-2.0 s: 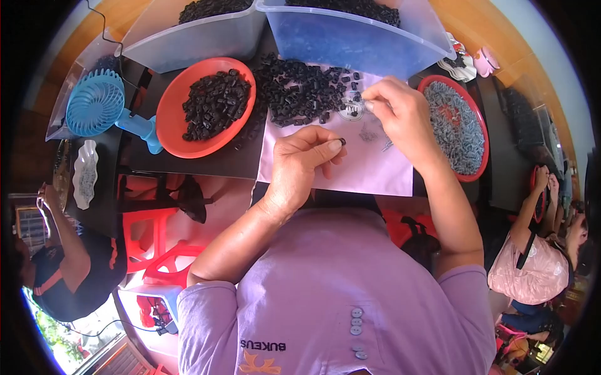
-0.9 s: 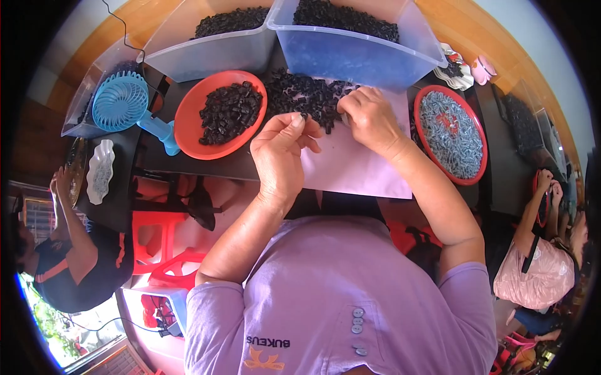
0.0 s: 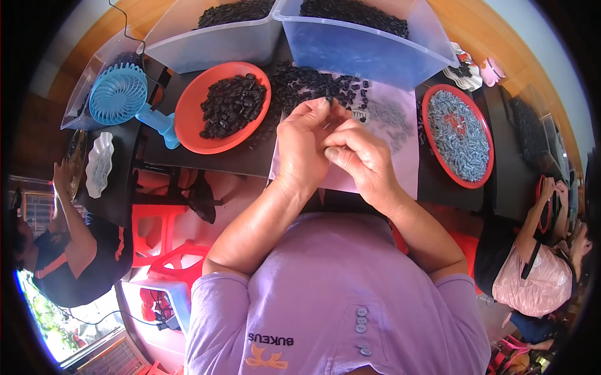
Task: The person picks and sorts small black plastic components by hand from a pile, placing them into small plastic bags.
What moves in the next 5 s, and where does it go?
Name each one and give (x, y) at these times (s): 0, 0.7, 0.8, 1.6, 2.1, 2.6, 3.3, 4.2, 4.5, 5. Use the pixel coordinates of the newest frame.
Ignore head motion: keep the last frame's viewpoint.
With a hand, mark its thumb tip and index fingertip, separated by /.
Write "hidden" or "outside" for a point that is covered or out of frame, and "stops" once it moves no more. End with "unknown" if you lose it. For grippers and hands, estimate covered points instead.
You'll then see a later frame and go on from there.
small black plastic component: (330, 100) (341, 132) (341, 133) (344, 141) (346, 141) (346, 143) (342, 144) hidden hidden hidden
left hand: (321, 102)/(329, 104) (335, 133)/(341, 132) (335, 135)/(339, 133) (339, 144)/(342, 142) (340, 145)/(344, 143) (343, 144)/(346, 145) (336, 142)/(342, 144) (333, 139)/(341, 137) (332, 142)/(340, 141) (325, 141)/(334, 143)
right hand: (327, 155)/(327, 149) (346, 122)/(343, 123) (347, 125)/(343, 126) (356, 133)/(349, 131) (360, 135)/(350, 131) (358, 138)/(351, 136) (352, 143)/(343, 137) (339, 150)/(339, 135) (334, 153)/(334, 135) (339, 148)/(333, 134)

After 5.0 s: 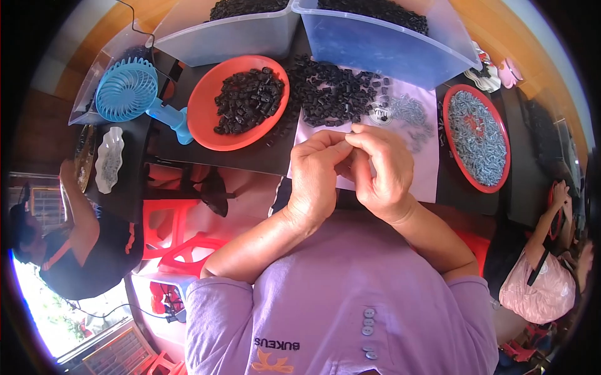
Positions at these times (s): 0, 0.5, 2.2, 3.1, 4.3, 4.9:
tiny metal spring: hidden hidden hidden (390, 141) (379, 117) (387, 122)
left hand: (346, 141)/(355, 142) (346, 150)/(355, 147) (376, 141)/(376, 136) (376, 130)/(372, 139) (366, 125)/(363, 117) (379, 133)/(377, 127)
right hand: (361, 148)/(356, 135) (357, 154)/(348, 146) (412, 144)/(408, 136) (394, 143)/(399, 140) (387, 123)/(390, 119) (395, 124)/(393, 121)

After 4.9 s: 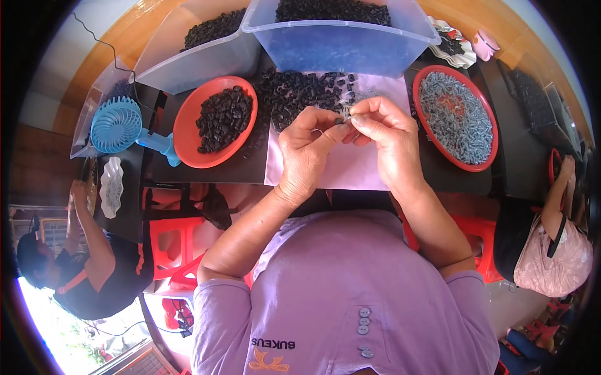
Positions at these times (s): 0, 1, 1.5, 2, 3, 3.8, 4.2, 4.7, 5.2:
small black plastic component: (339, 121) (342, 128) (340, 137) (334, 147) (327, 136) (319, 131) (319, 133) (319, 128) (316, 102)
left hand: (344, 129)/(341, 123) (340, 131)/(341, 130) (334, 137)/(341, 141) (331, 149)/(336, 148) (322, 141)/(328, 139) (310, 135)/(316, 133) (309, 139)/(316, 137) (308, 131)/(317, 130) (309, 106)/(319, 107)
right hand: (356, 117)/(354, 115) (357, 124)/(359, 120) (345, 144)/(343, 131) (351, 138)/(346, 130) (334, 130)/(336, 125) (356, 174)/(352, 168) (360, 180)/(353, 169) (359, 161)/(354, 159) (324, 162)/(321, 155)

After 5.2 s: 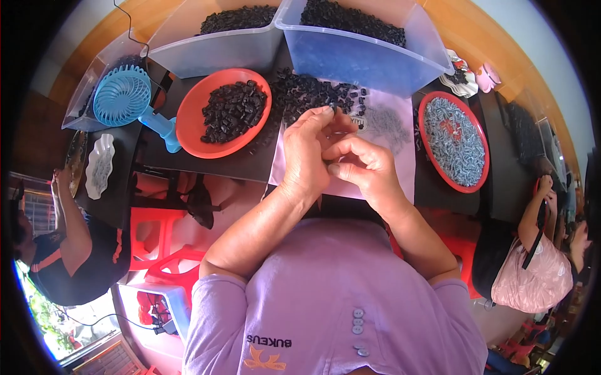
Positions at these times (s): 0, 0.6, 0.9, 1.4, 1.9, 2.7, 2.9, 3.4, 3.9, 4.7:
small black plastic component: (333, 109) (345, 131) (338, 131) (337, 134) (334, 119) (354, 136) (352, 140) (350, 144) (346, 147) (348, 149)
tiny black plastic piece: hidden (383, 169) (383, 169) (383, 169) (383, 169) (368, 154) (363, 150) (353, 139) (346, 143) hidden
left hand: (326, 111)/(334, 114) (339, 136)/(342, 136) (331, 135)/(335, 133) (331, 138)/(334, 137) (327, 123)/(333, 122) (348, 142)/(351, 141) (347, 145)/(350, 143) (344, 147)/(348, 148) stops
right hand: (332, 168)/(331, 161) (355, 129)/(351, 125) (383, 152)/(380, 149) (388, 178)/(383, 172) (392, 155)/(389, 150) (378, 175)/(379, 170) (373, 148)/(375, 145) (355, 135)/(353, 137) (352, 135)/(348, 141) (354, 141)/(353, 135)

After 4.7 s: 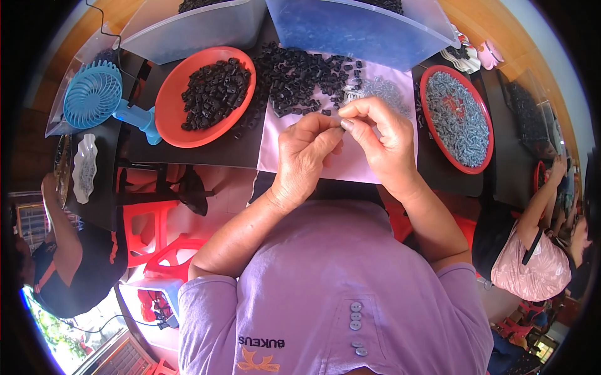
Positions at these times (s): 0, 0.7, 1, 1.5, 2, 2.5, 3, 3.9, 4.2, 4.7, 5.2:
left hand: (338, 130)/(341, 132) (339, 132)/(342, 131) (340, 130)/(342, 132) (339, 133)/(340, 132) (339, 133)/(340, 132) (334, 130)/(338, 129) (299, 132)/(312, 123) (342, 129)/(347, 121) (342, 123)/(345, 118) (350, 119)/(354, 121) (343, 123)/(342, 127)
right hand: (351, 120)/(349, 113) (359, 122)/(350, 118) (362, 125)/(353, 121) (362, 123)/(351, 118) (357, 125)/(350, 124) (348, 133)/(334, 123) (300, 143)/(303, 125) (374, 125)/(370, 117) (378, 120)/(378, 115) (364, 125)/(362, 113) (362, 129)/(365, 122)

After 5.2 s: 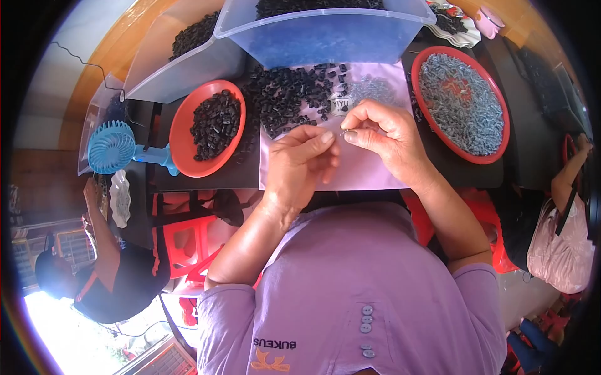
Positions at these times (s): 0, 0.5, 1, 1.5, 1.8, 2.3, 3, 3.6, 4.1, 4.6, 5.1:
small black plastic component: hidden hidden hidden hidden hidden hidden (314, 134) (325, 143) (326, 148) (310, 145) (299, 138)
tiny metal spring: (342, 133) (343, 142) (342, 137) (342, 145) (332, 160) (351, 133) (358, 133) (326, 138) hidden hidden hidden
left hand: (329, 134)/(331, 137) (337, 143)/(337, 139) (340, 146)/(340, 141) (337, 153)/(337, 151) (307, 151)/(306, 149) (312, 130)/(314, 124) (318, 139)/(307, 133) (320, 150)/(319, 143) (318, 145)/(330, 144) (303, 149)/(314, 149) (293, 141)/(303, 139)
right hand: (349, 136)/(349, 130) (346, 143)/(347, 136) (345, 138)/(343, 128) (349, 144)/(348, 136) (346, 155)/(336, 151) (360, 135)/(356, 127) (365, 136)/(363, 128) (334, 138)/(328, 131) (334, 154)/(331, 143) (319, 112)/(311, 112) (318, 109)/(309, 108)

